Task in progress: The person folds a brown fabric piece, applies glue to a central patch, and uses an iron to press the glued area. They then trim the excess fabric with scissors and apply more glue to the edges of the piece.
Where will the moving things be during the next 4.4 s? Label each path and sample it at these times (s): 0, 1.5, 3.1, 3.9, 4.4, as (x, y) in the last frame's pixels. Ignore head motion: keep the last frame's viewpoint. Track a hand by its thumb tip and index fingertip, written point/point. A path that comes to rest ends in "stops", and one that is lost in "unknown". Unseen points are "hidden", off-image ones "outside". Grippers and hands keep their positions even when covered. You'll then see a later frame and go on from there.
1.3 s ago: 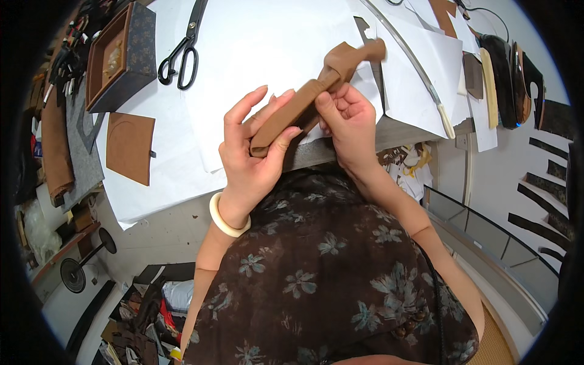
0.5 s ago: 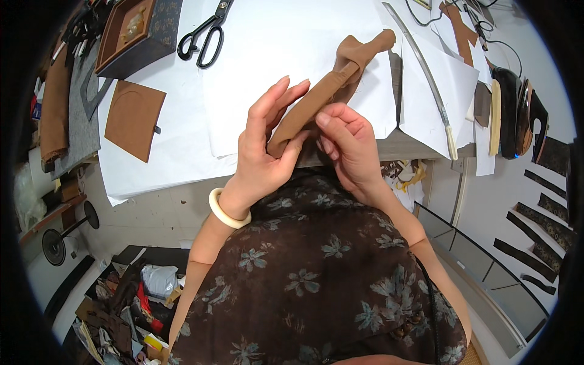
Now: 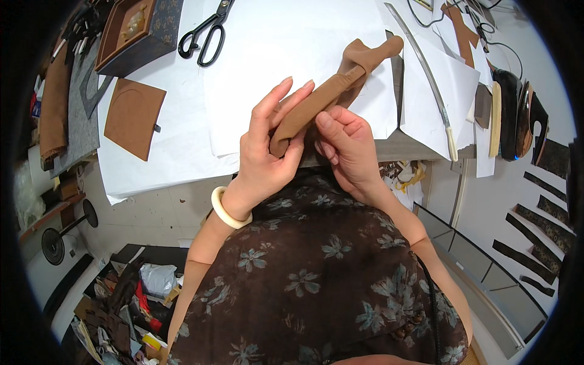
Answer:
left hand: (298, 132)/(289, 79) (315, 131)/(269, 72) (314, 127)/(299, 87) (315, 129)/(299, 88) (318, 128)/(284, 83)

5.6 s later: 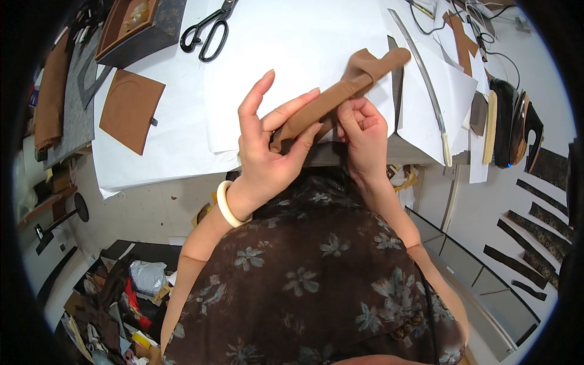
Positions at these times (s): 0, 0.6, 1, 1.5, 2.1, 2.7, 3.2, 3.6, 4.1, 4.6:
large folded brown fabric piece: (333, 98) (335, 100) (341, 101) (326, 104) (334, 100) (350, 104) (347, 105) (343, 106) (339, 103) (334, 106)
left hand: (317, 129)/(293, 79) (318, 133)/(279, 72) (314, 128)/(281, 81) (290, 130)/(260, 76) (317, 93)/(345, 48) (330, 114)/(362, 68) (330, 115)/(360, 71) (331, 114)/(357, 68) (330, 109)/(345, 54) (329, 109)/(340, 39)
right hand: (342, 98)/(339, 108) (341, 109)/(339, 114) (380, 110)/(385, 110) (387, 78)/(401, 57) (394, 78)/(410, 64) (399, 85)/(414, 65) (399, 95)/(411, 77) (386, 96)/(402, 77) (393, 98)/(415, 83) (345, 140)/(353, 95)

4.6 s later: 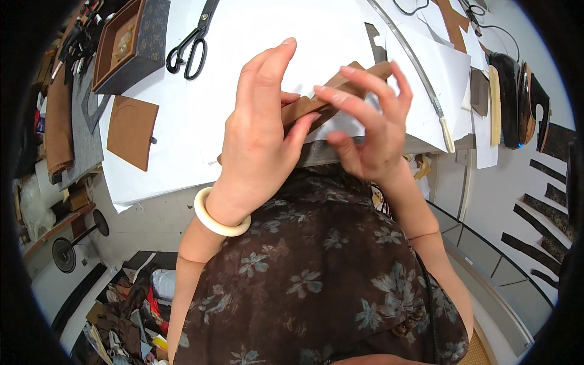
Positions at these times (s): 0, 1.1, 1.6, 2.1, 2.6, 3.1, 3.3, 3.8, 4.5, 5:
large folded brown fabric piece: (303, 109) (329, 103) (335, 104) (338, 105) (324, 114) (338, 109) (342, 101) (359, 97) stops
left hand: (304, 112)/(291, 42) (308, 123)/(327, 71) (319, 118)/(331, 72) (323, 120)/(329, 98) (323, 120)/(325, 80) (323, 118)/(333, 75) (332, 117)/(346, 74) (342, 104)/(362, 77) (348, 101)/(369, 67) (347, 99)/(373, 69)
right hand: (316, 142)/(319, 95) (344, 124)/(349, 103) (333, 117)/(345, 105) (334, 116)/(346, 106) (336, 115)/(346, 107) (335, 114)/(345, 104) (335, 114)/(344, 103) (352, 113)/(355, 99) (355, 102)/(360, 93) (363, 100)/(368, 89)

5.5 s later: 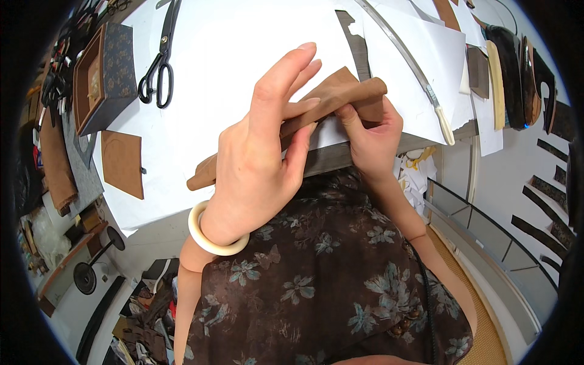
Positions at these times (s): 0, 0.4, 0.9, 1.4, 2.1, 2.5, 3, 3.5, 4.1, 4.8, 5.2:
large folded brown fabric piece: (306, 118) (305, 118) (307, 116) (289, 122) (227, 88) (232, 113) (230, 129) (247, 126) (237, 160) (227, 167) (227, 165)
left hand: (302, 121)/(304, 48) (303, 122)/(321, 51) (305, 119)/(318, 47) (303, 118)/(280, 6) (177, 191)/(188, 181) (190, 132)/(184, 99) (191, 147)/(180, 107) (227, 158)/(211, 96) (240, 166)/(160, 111) (232, 175)/(144, 140) (235, 180)/(160, 125)
right hand: (334, 105)/(340, 90) (334, 104)/(340, 90) (337, 107)/(356, 84) (327, 110)/(322, 91) (308, 136)/(302, 129) (308, 136)/(332, 79) (280, 134)/(263, 116) (285, 111)/(278, 94) (242, 150)/(256, 142) (231, 160)/(247, 163) (230, 155)/(246, 161)

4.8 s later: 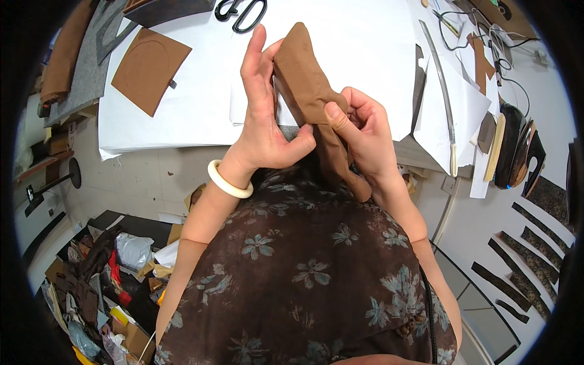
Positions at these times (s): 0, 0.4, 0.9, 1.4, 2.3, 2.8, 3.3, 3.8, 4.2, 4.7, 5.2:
large folded brown fabric piece: (316, 109) (312, 109) (317, 125) (317, 119) (333, 124) (329, 121) (323, 121) (335, 142) (337, 137) (334, 133) (334, 130)
left hand: (303, 124)/(256, 30) (312, 127)/(270, 33) (294, 134)/(319, 107) (307, 130)/(323, 110) (314, 132)/(328, 117) (321, 142)/(329, 112) (320, 138)/(330, 109) (327, 153)/(342, 143) (330, 151)/(348, 134) (331, 152)/(341, 130) (337, 157)/(350, 126)
right hand: (324, 105)/(328, 117) (319, 102)/(324, 116) (322, 103)/(321, 115) (319, 101)/(321, 111) (335, 104)/(324, 119) (340, 117)/(337, 134) (329, 114)/(333, 133) (335, 119)/(335, 137) (348, 133)/(344, 157) (343, 136)/(347, 157) (341, 129)/(340, 147)

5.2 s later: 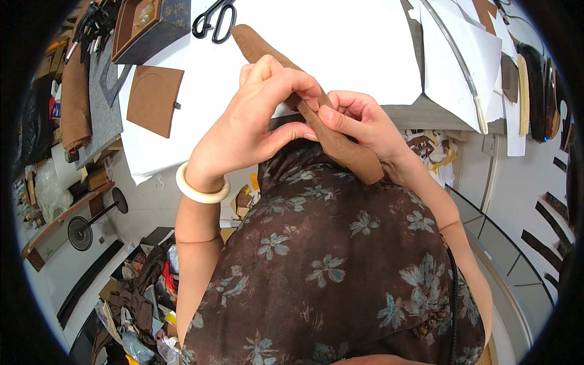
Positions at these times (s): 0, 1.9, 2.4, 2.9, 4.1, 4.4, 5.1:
large folded brown fabric piece: (310, 111) (320, 112) (316, 121) (313, 120) (292, 105) (293, 96) (291, 93)
left hand: (318, 139)/(320, 104) (332, 142)/(332, 100) (324, 147)/(321, 114) (325, 154)/(318, 118) (307, 134)/(191, 53) (308, 118)/(217, 42) (294, 110)/(221, 34)
right hand: (320, 108)/(328, 127) (335, 116)/(331, 129) (330, 120)/(325, 131) (326, 124)/(319, 133) (288, 79)/(279, 80) (292, 66)/(294, 75) (291, 69)/(299, 82)

